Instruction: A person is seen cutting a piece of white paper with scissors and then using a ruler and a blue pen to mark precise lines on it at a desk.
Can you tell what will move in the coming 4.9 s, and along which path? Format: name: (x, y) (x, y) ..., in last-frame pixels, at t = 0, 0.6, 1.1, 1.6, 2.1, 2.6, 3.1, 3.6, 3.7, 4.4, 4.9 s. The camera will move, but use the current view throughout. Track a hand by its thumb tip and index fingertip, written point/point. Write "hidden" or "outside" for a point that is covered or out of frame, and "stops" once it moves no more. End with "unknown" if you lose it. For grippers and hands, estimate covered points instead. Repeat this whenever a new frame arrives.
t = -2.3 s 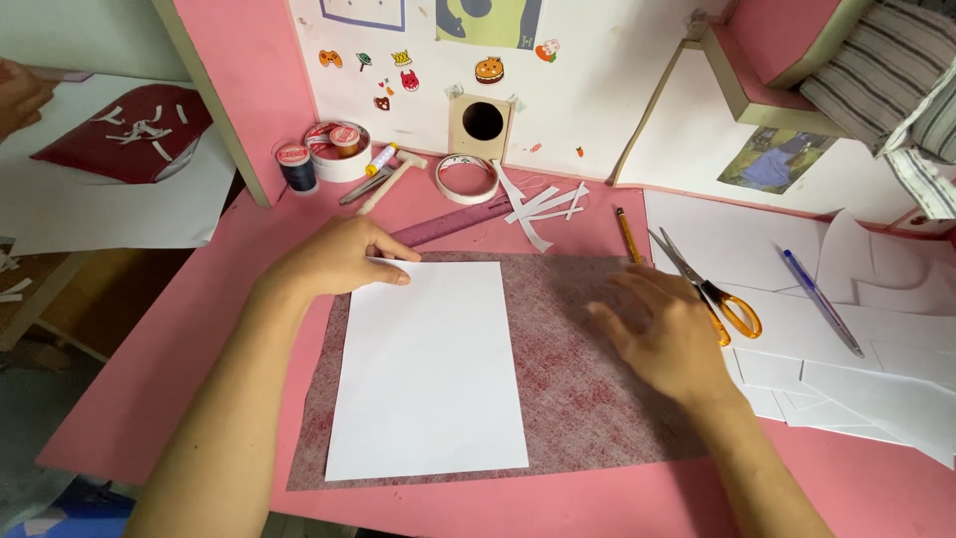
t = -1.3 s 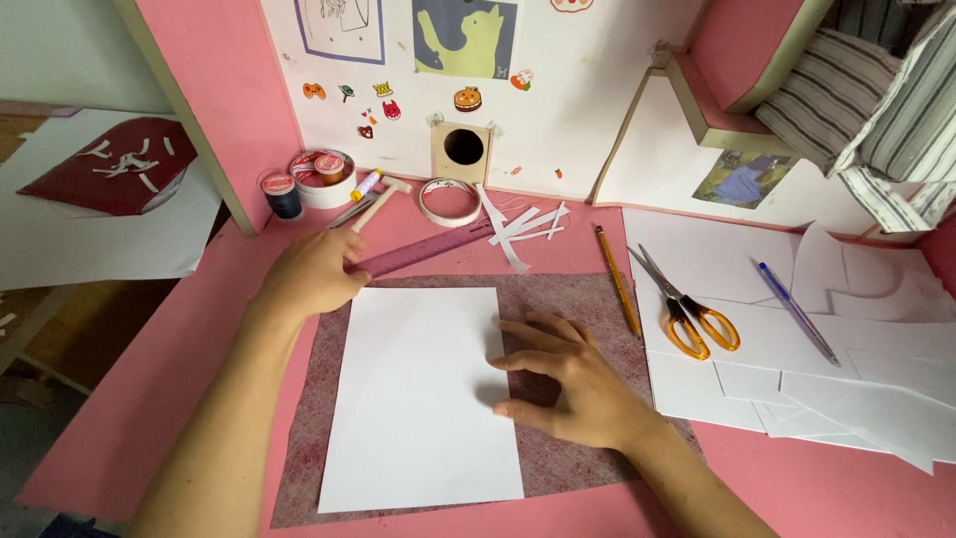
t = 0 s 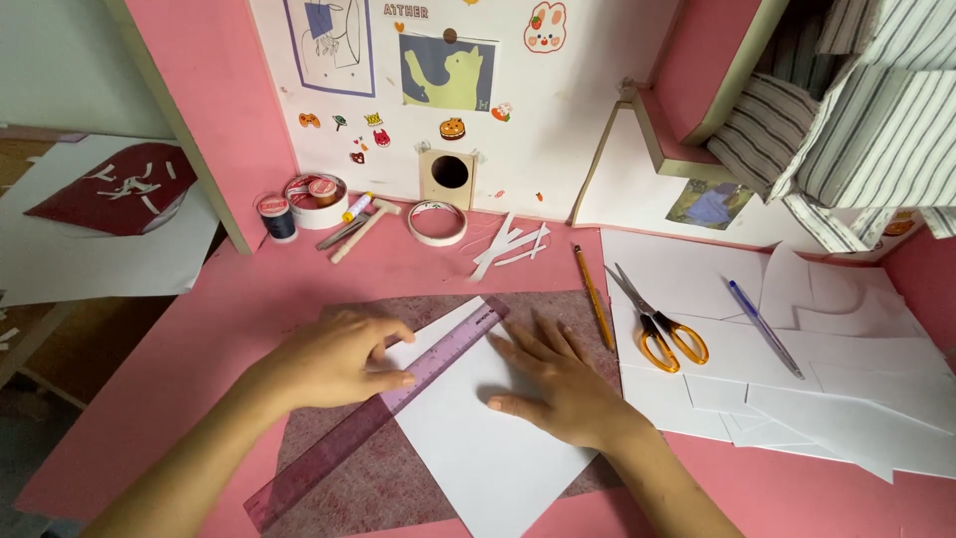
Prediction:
white paper sheet: (485, 418) (518, 409) (503, 405) (519, 402) (509, 401) stops
translucent purple ruler: (385, 408) (424, 432) (404, 423) (433, 415) (405, 411) (392, 413) (392, 407) stops
yellow pencil: (595, 299) (593, 297) (573, 295) (533, 289) (532, 278) stops
blue pen: (763, 326) (763, 326) (763, 326) (763, 326) (756, 324) (568, 281) (544, 303) (539, 294) (537, 295) (533, 293) (529, 295)
left hand: (411, 378)/(412, 345) (457, 388)/(464, 352) (437, 416)/(448, 343) (448, 436)/(443, 337) (413, 433)/(438, 332) (394, 440)/(426, 319) (397, 426)/(420, 313) (399, 431)/(418, 314) (399, 430)/(418, 313) (391, 446)/(416, 312) (386, 451)/(416, 312)
right hand: (485, 401)/(491, 339) (582, 318)/(600, 309) (604, 316)/(611, 309) (568, 303)/(562, 296) (768, 343)/(761, 331) (511, 286)/(532, 280) (581, 272)/(535, 272) (565, 270)/(520, 289) (563, 269)/(519, 289) stops

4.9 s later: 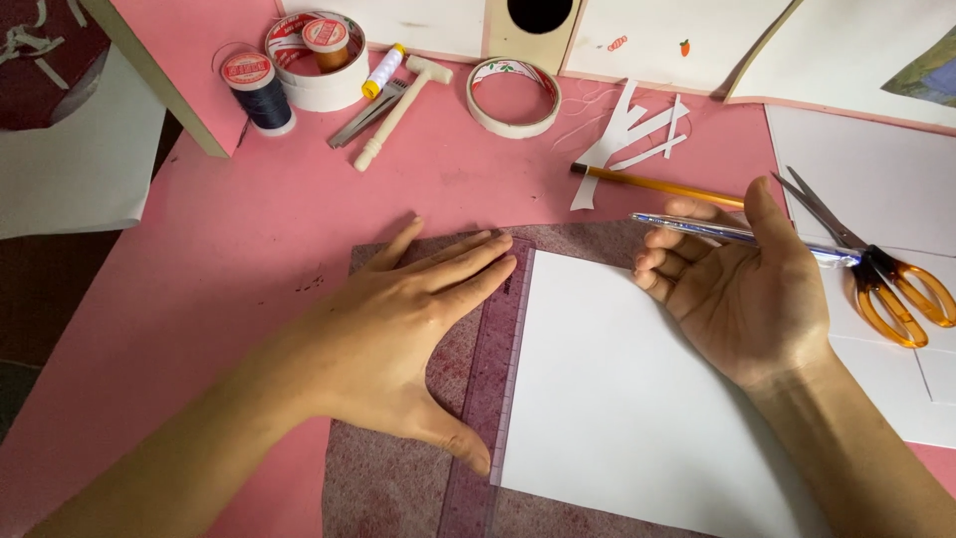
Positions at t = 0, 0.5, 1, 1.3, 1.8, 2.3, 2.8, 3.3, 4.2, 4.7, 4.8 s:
translucent purple ruler: (487, 398) (487, 398) (485, 395) (482, 396) (484, 400) (484, 399) (482, 399) (483, 398) (491, 404) (809, 481) (820, 488)
blue pen: (744, 238) (742, 239) (742, 236) (752, 251) (653, 298) (641, 311) (639, 312) (638, 311) outside outside outside
left hand: (485, 482)/(510, 255) (486, 480)/(509, 255) (482, 481)/(509, 254) (483, 481)/(508, 254) (484, 484)/(506, 257) (486, 478)/(507, 255) (485, 480)/(507, 258) (485, 477)/(509, 258) (490, 454)/(527, 253) (818, 533)/(810, 312) outside/(828, 320)
right hand: (758, 181)/(672, 212) (762, 179)/(669, 213) (753, 181)/(667, 214) (681, 220)/(662, 243) (517, 303)/(566, 335) (516, 316)/(577, 351) (514, 317)/(571, 352) (515, 317)/(572, 351) (810, 260)/(815, 307) (940, 238)/(936, 285) outside

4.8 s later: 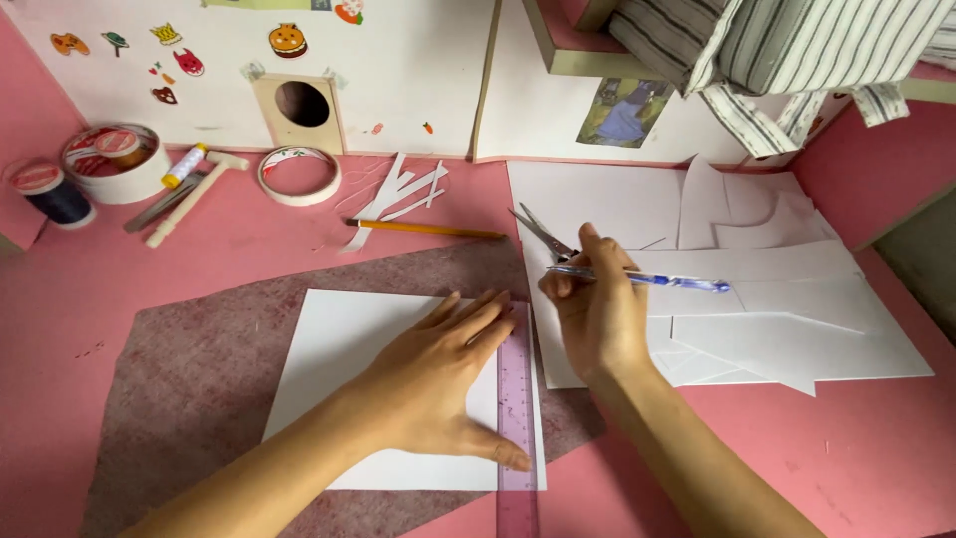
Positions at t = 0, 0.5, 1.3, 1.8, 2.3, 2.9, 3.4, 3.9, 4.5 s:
translucent purple ruler: (515, 436) (493, 426) (495, 424) (497, 424) (497, 424) (474, 405) stops
blue pen: (638, 278) (652, 308) (627, 312) stops
left hand: (525, 476)/(514, 310) (496, 487)/(498, 312) (496, 493)/(498, 318) (500, 497)/(496, 319) (499, 493)/(494, 321) (472, 462)/(476, 298) stops
right hand: (584, 232)/(592, 277) (570, 274)/(584, 303) (529, 294)/(551, 316) (524, 297)/(548, 327) (526, 295)/(550, 327) stops

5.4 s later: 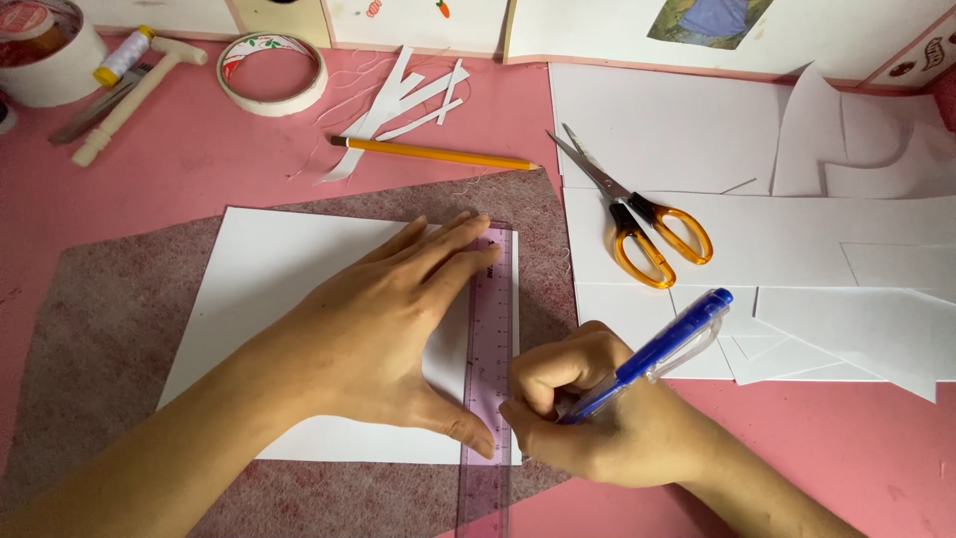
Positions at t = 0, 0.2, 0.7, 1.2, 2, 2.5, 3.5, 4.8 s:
translucent purple ruler: (487, 386) (488, 385) (490, 385) (486, 388) (399, 384) (416, 384) stops
blue pen: (627, 375) (629, 368) (630, 359) (700, 352) (624, 368) (630, 362) stops
left hand: (482, 469)/(492, 250) (484, 468)/(492, 250) (486, 469)/(487, 254) (484, 467)/(488, 257) (400, 446)/(415, 237) (413, 453)/(432, 247) (413, 461)/(428, 242) (412, 468)/(428, 239)
right hand: (500, 414)/(583, 414) (500, 407)/(583, 408) (499, 399)/(579, 408) (580, 267)/(533, 309) (523, 301)/(511, 300) stops

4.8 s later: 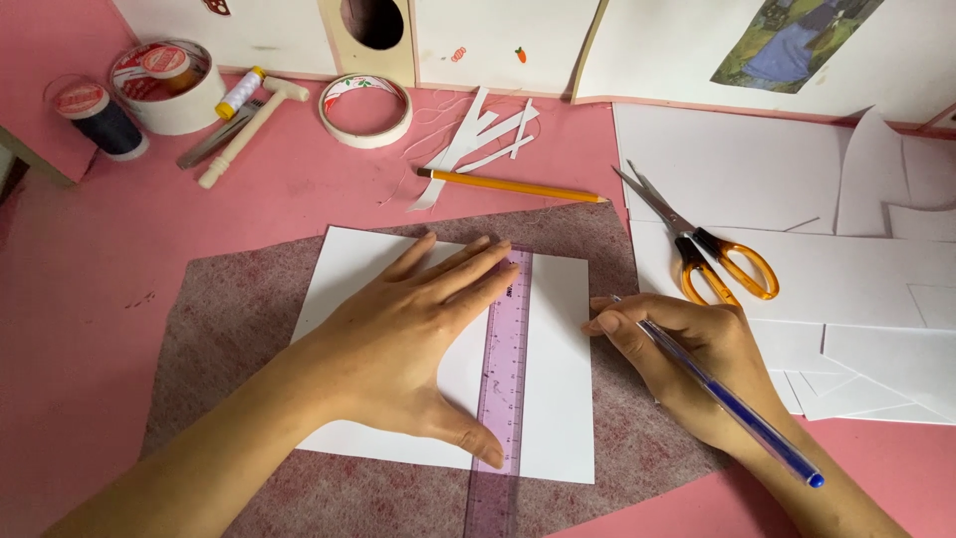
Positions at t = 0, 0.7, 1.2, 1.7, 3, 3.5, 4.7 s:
translucent purple ruler: (500, 400) (500, 400) (500, 399) (530, 401) (531, 400) (531, 391) (558, 395)
left hand: (496, 477)/(514, 266) (496, 477)/(514, 268) (494, 478)/(516, 269) (528, 481)/(535, 271) (524, 487)/(536, 274) (517, 472)/(538, 266) (550, 489)/(559, 274)

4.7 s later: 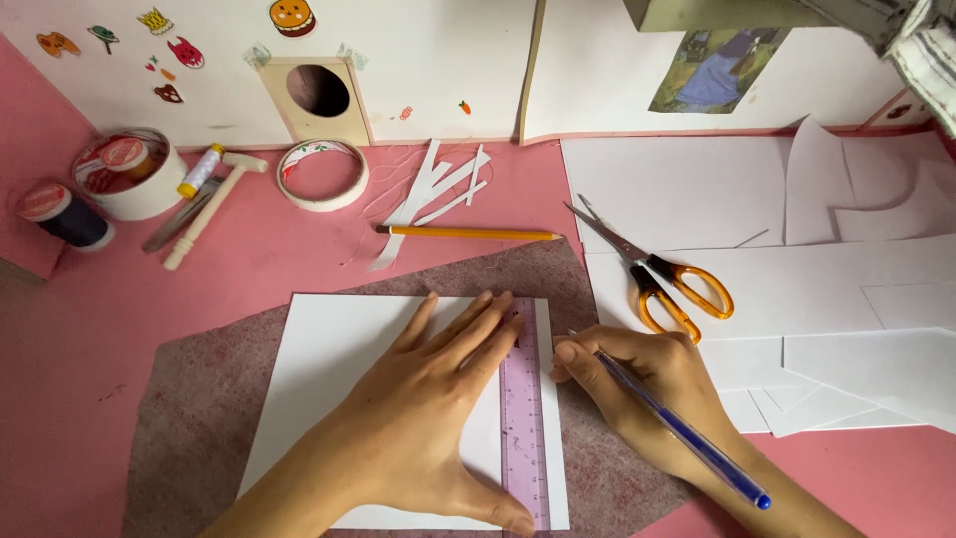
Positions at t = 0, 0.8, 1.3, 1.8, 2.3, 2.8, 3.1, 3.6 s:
blue pen: (666, 417) (664, 422) (664, 422) (665, 420) (663, 420) (665, 418) (702, 423) (767, 368)
right hand: (560, 354)/(556, 388) (560, 354)/(559, 391) (560, 352)/(558, 390) (557, 353)/(555, 386) (558, 352)/(556, 386) (561, 351)/(555, 385) (596, 330)/(557, 364) (666, 285)/(647, 347)

